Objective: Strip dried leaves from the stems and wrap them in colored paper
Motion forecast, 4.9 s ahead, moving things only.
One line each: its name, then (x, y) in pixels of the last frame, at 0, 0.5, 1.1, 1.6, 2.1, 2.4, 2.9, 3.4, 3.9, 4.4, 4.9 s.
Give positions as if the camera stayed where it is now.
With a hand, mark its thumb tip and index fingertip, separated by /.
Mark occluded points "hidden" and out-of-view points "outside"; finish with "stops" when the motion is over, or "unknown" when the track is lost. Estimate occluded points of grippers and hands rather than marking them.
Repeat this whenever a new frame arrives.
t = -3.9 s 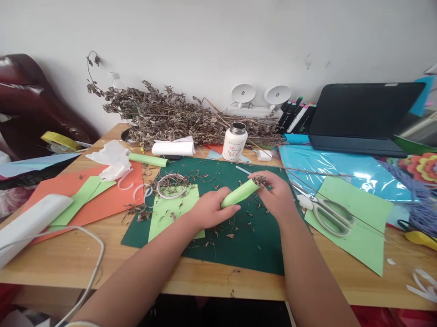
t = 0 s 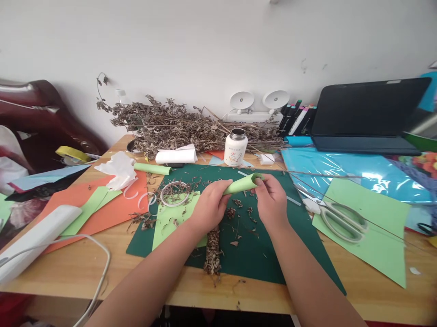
curled light green paper sheet: (241, 184) (237, 183) (245, 186) (232, 185) (219, 177) (224, 177) (237, 185) (236, 190) (234, 188) (233, 189) (242, 189)
left hand: (229, 196)/(233, 183) (226, 192)/(227, 179) (230, 199)/(234, 185) (217, 185)/(222, 181) (211, 181)/(213, 178) (217, 187)/(216, 180) (224, 192)/(225, 185) (219, 189)/(228, 186) (216, 183)/(218, 190) (216, 181)/(218, 187) (107, 298)/outside
right hand: (256, 180)/(251, 181) (256, 182)/(252, 175) (253, 184)/(259, 174) (249, 184)/(249, 187) (256, 180)/(253, 176) (245, 189)/(236, 188) (238, 194)/(235, 186) (248, 185)/(239, 182) (248, 184)/(243, 188) (248, 185)/(247, 193) unknown

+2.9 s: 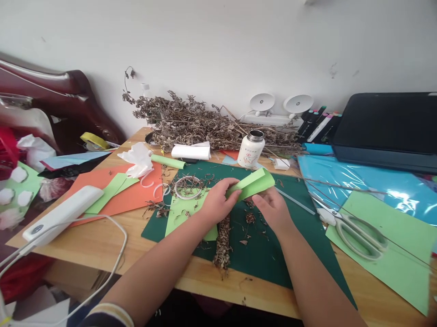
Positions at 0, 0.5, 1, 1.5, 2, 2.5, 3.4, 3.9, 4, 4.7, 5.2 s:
curled light green paper sheet: (253, 184) (251, 190) (249, 187) (248, 188) (257, 190) (265, 191) (286, 204) (285, 188) (284, 185) (287, 156) (246, 179)
left hand: (238, 190)/(240, 183) (235, 186)/(243, 184) (231, 180)/(233, 187) (232, 179)/(233, 185) (127, 272)/(124, 297) (148, 323)/(151, 316) (176, 286)/(180, 280) (174, 283)/(181, 273) (173, 283)/(181, 274) (171, 278)/(174, 279) (168, 313)/(176, 297)
right hand: (253, 193)/(250, 186) (264, 186)/(255, 182) (264, 185)/(258, 188) (264, 186)/(261, 194) unknown

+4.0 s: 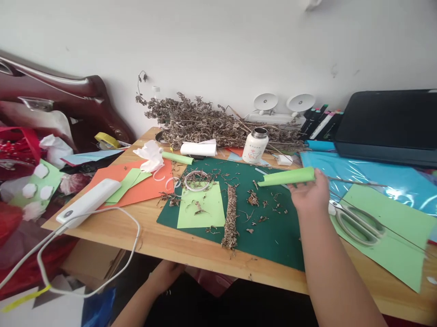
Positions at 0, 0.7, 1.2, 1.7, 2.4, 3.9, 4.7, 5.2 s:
curled light green paper sheet: (287, 177) (290, 150) (252, 171) (246, 186) (237, 197) (234, 197) stops
left hand: (184, 266)/(191, 259) (182, 261)/(184, 263) (184, 281)/(191, 269) (217, 197)/(220, 188) (216, 201)/(219, 198) (213, 200)/(212, 203) (211, 201)/(214, 205) (209, 199)/(213, 197)
right hand: (316, 171)/(315, 171) (294, 171)/(300, 162) (278, 178)/(271, 173) (271, 185)/(260, 182) (264, 190)/(251, 190) (257, 186)/(253, 191) stops

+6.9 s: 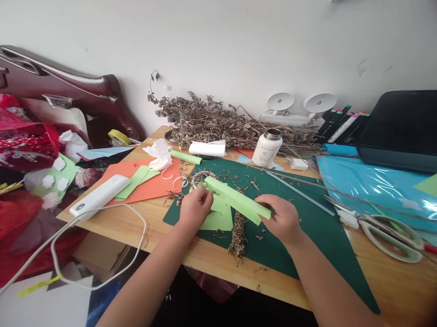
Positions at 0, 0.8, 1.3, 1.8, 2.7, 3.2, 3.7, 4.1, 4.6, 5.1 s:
curled light green paper sheet: (236, 201) (233, 198) (233, 193) (234, 201) (263, 178) (267, 177) (260, 178) (262, 179) (262, 178) (259, 179)
left hand: (210, 193)/(206, 202) (214, 197)/(210, 205) (207, 189)/(207, 191) (208, 190)/(200, 203) (246, 191)/(243, 202) (245, 197)/(242, 206) (245, 194)/(241, 205) (244, 193)/(238, 205) (241, 191)/(234, 201) (236, 190)/(228, 197)
right hand: (258, 207)/(250, 203) (243, 205)/(234, 192) (245, 201)/(237, 189) (250, 202)/(244, 194) (254, 193)/(251, 191) (257, 196)/(257, 203) (260, 194)/(257, 199) (266, 190)/(265, 196) (276, 185)/(273, 191) (289, 180)/(286, 184)

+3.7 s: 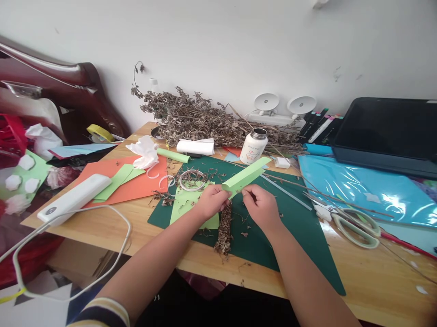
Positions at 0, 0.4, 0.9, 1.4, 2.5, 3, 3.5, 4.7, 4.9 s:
curled light green paper sheet: (245, 177) (247, 178) (248, 177) (244, 178) (240, 178) (209, 162) (203, 177) stops
thin translucent tape strip: hidden hidden (260, 180) (268, 177) (272, 181) (275, 178) (267, 179) (266, 181) (268, 192)
left hand: (230, 193)/(226, 204) (230, 192)/(224, 204) (227, 190)/(220, 200) (223, 189)/(215, 196) (215, 187)/(207, 195) (195, 172)/(189, 180) (181, 162)/(180, 167) (179, 159)/(179, 162) (179, 159)/(180, 162)
right hand: (245, 193)/(242, 197) (250, 189)/(250, 195) (260, 184)/(257, 189) (272, 178)/(270, 182) (292, 176)/(292, 181) (310, 179)/(305, 177) (285, 173)/(287, 175) (282, 177)/(286, 179) (281, 178)/(289, 176)

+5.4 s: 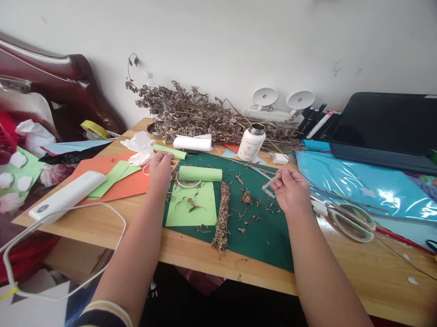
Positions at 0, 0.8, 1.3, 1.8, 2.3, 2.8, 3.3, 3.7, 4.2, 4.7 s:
thin translucent tape strip: (268, 187) (264, 217) (232, 317) (246, 266) (260, 284) (268, 267) (266, 265) (260, 229) (262, 253) (257, 246)
right hand: (282, 170)/(281, 172) (296, 201)/(291, 208) (254, 302)/(248, 308) (275, 275)/(270, 279) (275, 269)/(265, 260) (277, 270)/(279, 274) (287, 267)/(279, 275) (278, 239)/(275, 236) (269, 239)/(264, 239) (266, 241)/(265, 241)

